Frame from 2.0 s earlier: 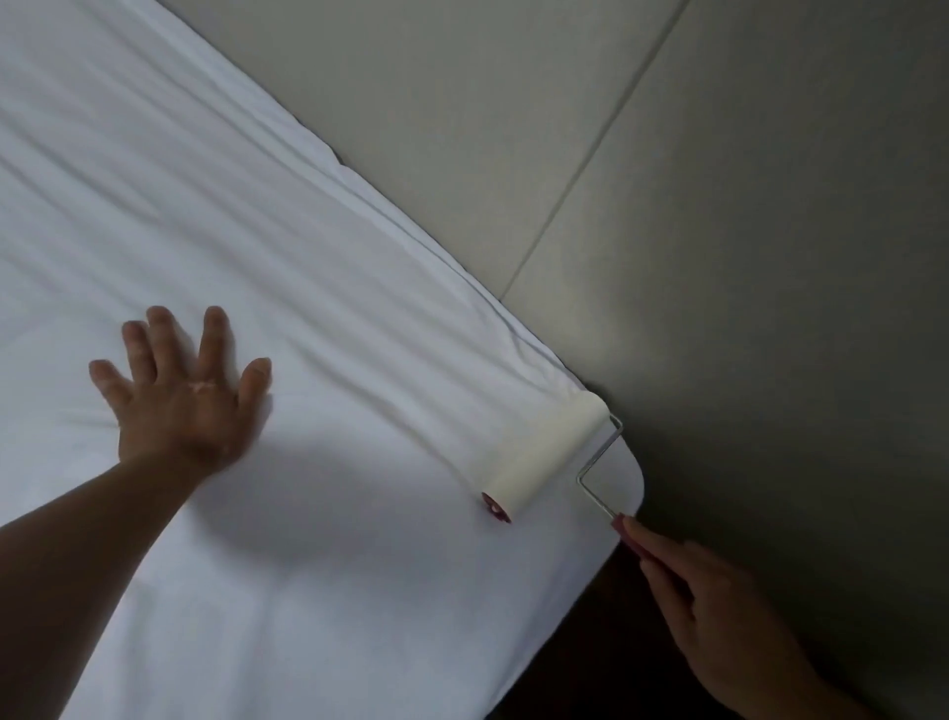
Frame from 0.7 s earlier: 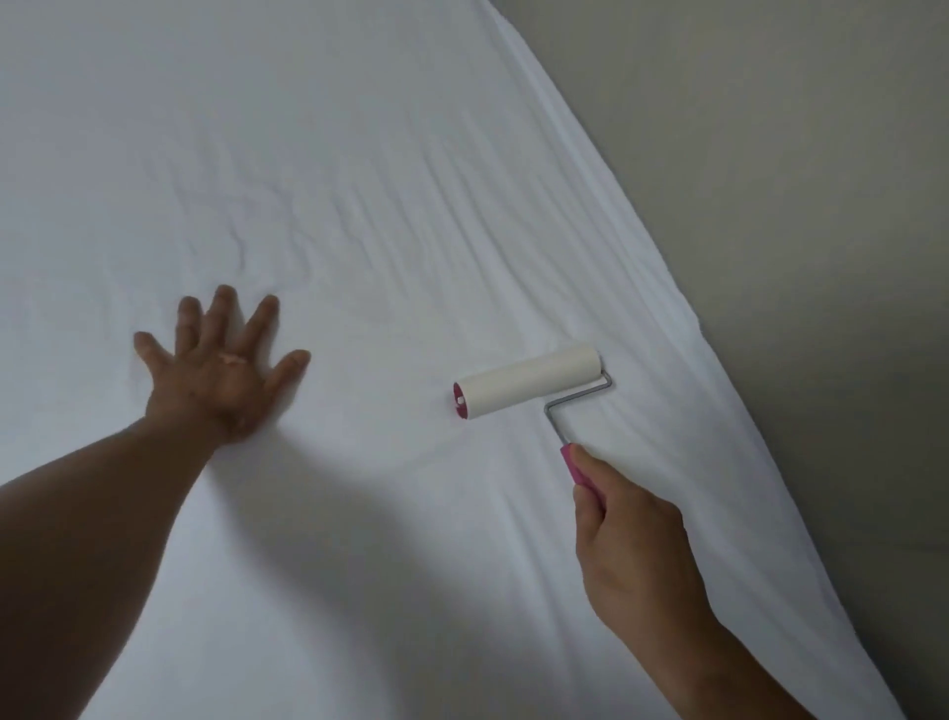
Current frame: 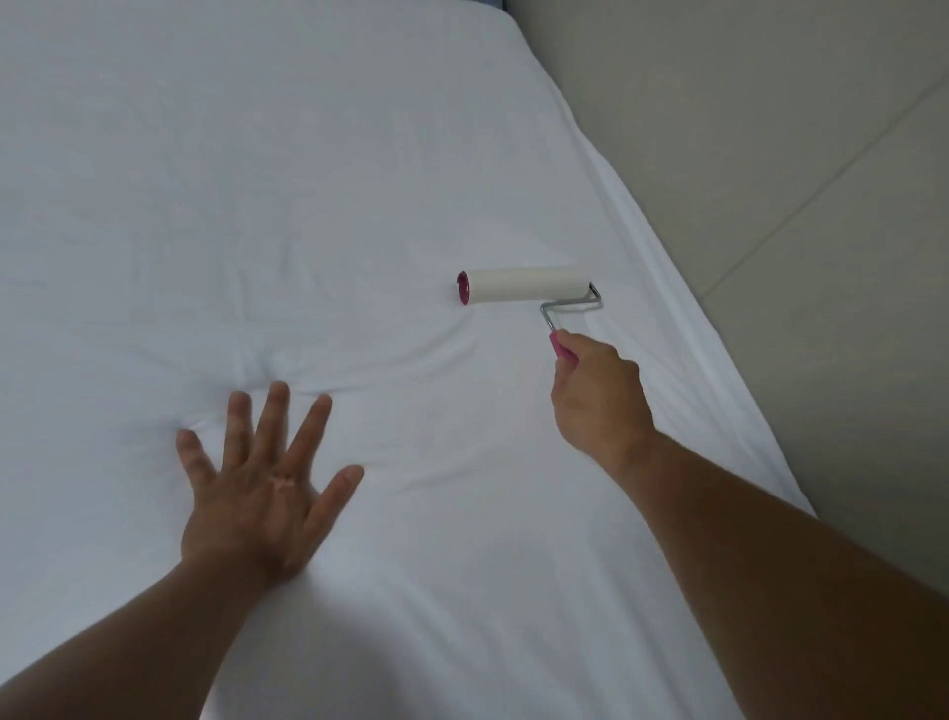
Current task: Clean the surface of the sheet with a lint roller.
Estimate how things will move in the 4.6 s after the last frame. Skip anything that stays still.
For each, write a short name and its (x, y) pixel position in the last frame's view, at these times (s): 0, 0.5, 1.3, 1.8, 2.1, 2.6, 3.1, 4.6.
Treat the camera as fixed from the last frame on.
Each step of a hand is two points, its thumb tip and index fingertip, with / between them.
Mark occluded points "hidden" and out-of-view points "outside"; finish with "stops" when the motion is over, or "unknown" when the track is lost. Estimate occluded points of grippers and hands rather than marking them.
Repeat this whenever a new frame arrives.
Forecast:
lint roller with pink handle: (526, 285) (497, 220) (595, 496) (350, 195) (354, 251) (393, 422) (439, 673) hidden
left hand: (347, 466)/(314, 396) (344, 473)/(317, 412) (264, 447)/(227, 366) (263, 441)/(226, 370) (261, 445)/(226, 371) (257, 472)/(229, 388) (243, 588)/(226, 495) outside
right hand: (567, 352)/(554, 335) (526, 282)/(512, 284) (665, 614)/(640, 576) (383, 263)/(375, 254) (392, 325)/(379, 313) (439, 521)/(429, 472) outside unknown

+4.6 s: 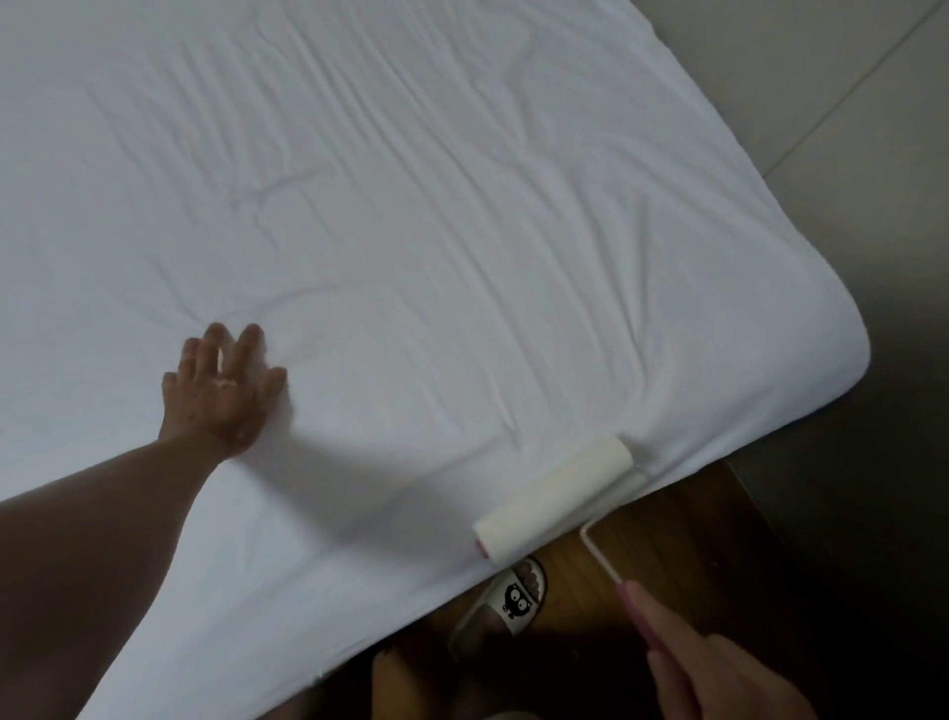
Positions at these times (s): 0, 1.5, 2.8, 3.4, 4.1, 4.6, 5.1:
lint roller with pink handle: (555, 499) (256, 170) outside (331, 179) (433, 436) (354, 596) (222, 416)
left hand: (277, 370)/(253, 335) (152, 206)/(124, 170) (147, 158)/(111, 128) (156, 191)/(125, 157) (203, 368)/(184, 319) (197, 438)/(195, 393) (68, 355)/(48, 317)
right hand: (620, 688)/(607, 555) (293, 215)/(297, 203) (246, 33)/(245, 29) (373, 242)/(375, 213) (464, 552)/(468, 494) outside/(384, 707) (260, 501)/(241, 452)

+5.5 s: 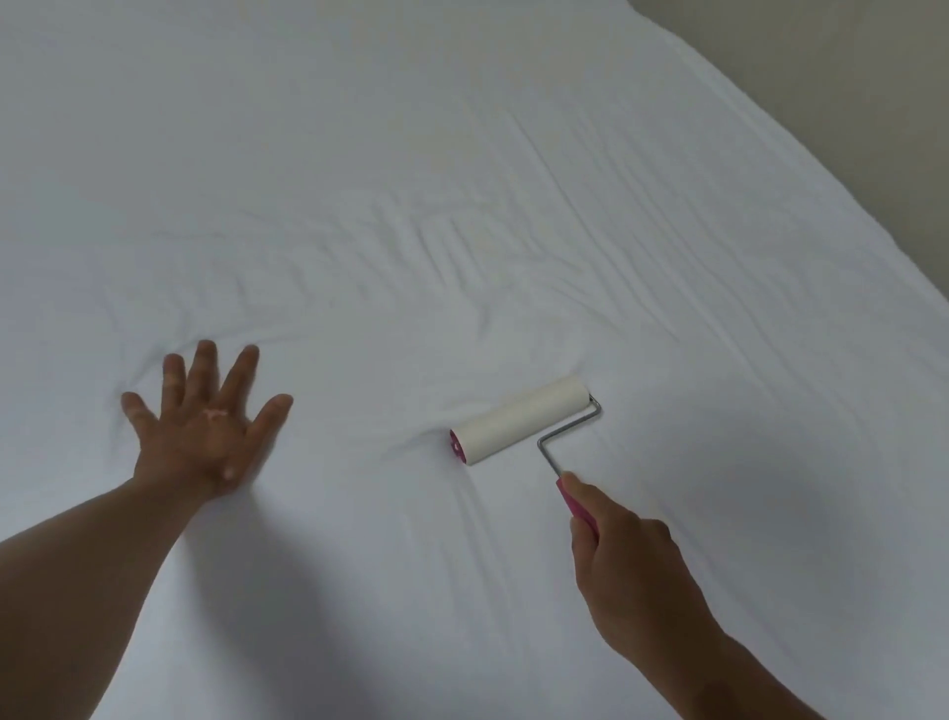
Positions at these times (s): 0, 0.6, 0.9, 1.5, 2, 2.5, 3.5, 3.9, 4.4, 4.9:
lint roller with pink handle: (522, 419) (391, 193) (372, 140) (394, 210) (490, 434) outside outside (252, 406) (201, 240) (127, 149)
left hand: (280, 398)/(243, 349) (275, 373)/(235, 327) (278, 384)/(239, 343) (276, 372)/(235, 325) (297, 418)/(260, 365) (322, 641)/(307, 542) (105, 585)/(76, 515) (21, 486)/outside (36, 461)/outside (51, 464)/(1, 426)
right hand: (573, 509)/(563, 466) (429, 240)/(423, 233) (414, 185)/(406, 184) (439, 270)/(430, 263) (536, 536)/(530, 487) outside outside (296, 472)/(302, 447) (253, 292)/(247, 289) (166, 197)/(166, 195)

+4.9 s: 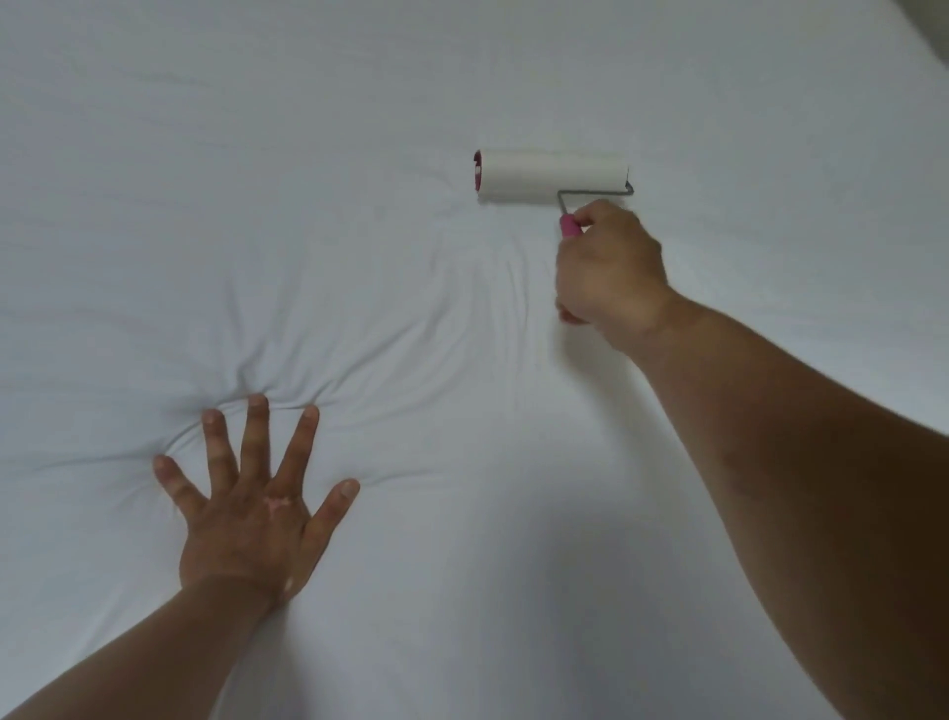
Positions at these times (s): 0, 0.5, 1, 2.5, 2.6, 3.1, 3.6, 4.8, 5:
lint roller with pink handle: (552, 172) (417, 226) (409, 387) hidden hidden outside outside (224, 192) (216, 160)
left hand: (341, 478)/(297, 413) (339, 479)/(293, 409) (270, 563)/(267, 460) outside outside outside outside outside outside
right hand: (568, 234)/(557, 228) (445, 307)/(436, 292) (443, 481)/(439, 456) unknown

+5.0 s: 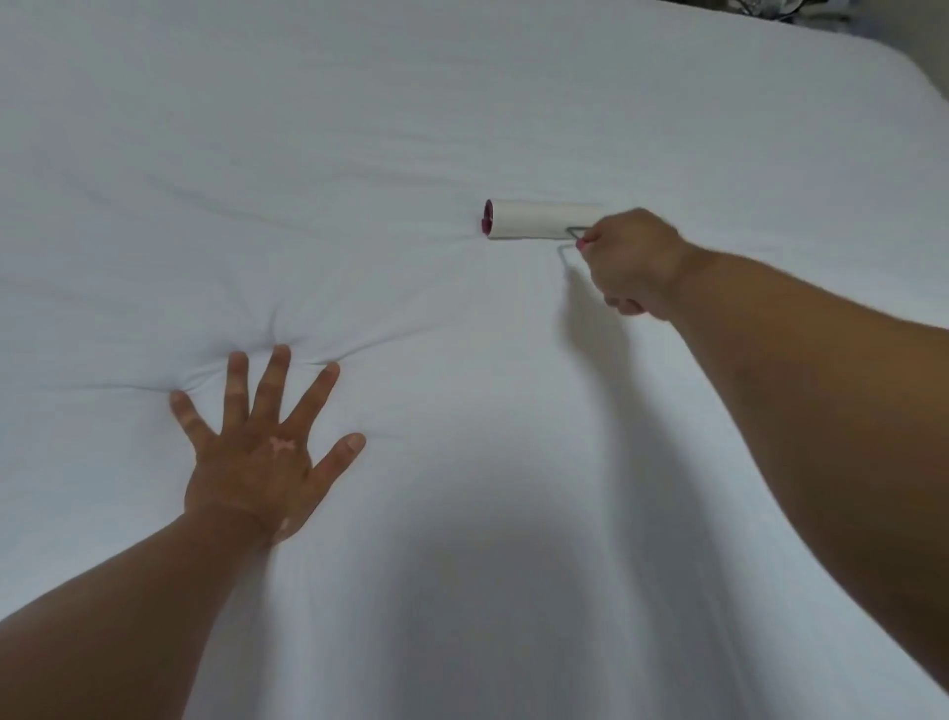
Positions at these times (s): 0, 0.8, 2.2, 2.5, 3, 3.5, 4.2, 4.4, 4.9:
lint roller with pink handle: (546, 221) (499, 381) outside hidden hidden outside (217, 550) (217, 395) (228, 238)
left hand: (349, 432)/(319, 361) (314, 513)/(293, 428) outside outside outside outside outside outside (5, 473)/(7, 391)
right hand: (583, 247)/(577, 259) (533, 470)/(516, 449) unknown

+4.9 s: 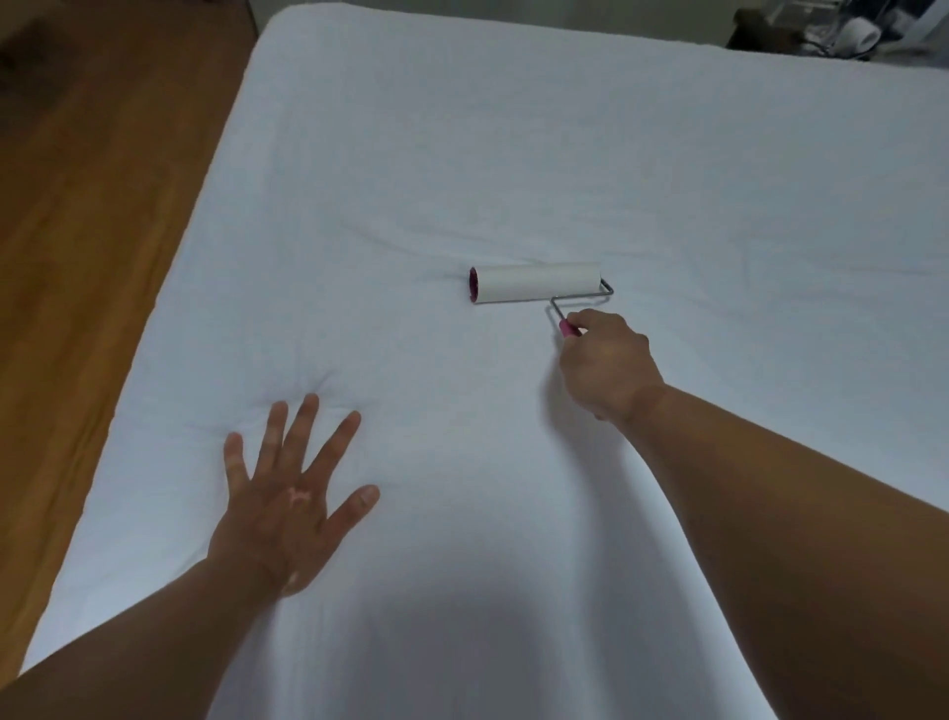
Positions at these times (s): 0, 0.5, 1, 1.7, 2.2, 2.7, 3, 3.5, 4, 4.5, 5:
lint roller with pink handle: (537, 282) (484, 340) (495, 555) outside outside outside outside hidden hidden outside (236, 333)
left hand: (363, 482)/(343, 414) (374, 490)/(349, 414) (298, 615)/(325, 526) outside outside outside outside outside outside (88, 646)/(131, 545) (131, 517)/(158, 427)
right hand: (576, 342)/(561, 337) (510, 430)/(496, 403) (551, 678)/(531, 633) outside outside outside unknown

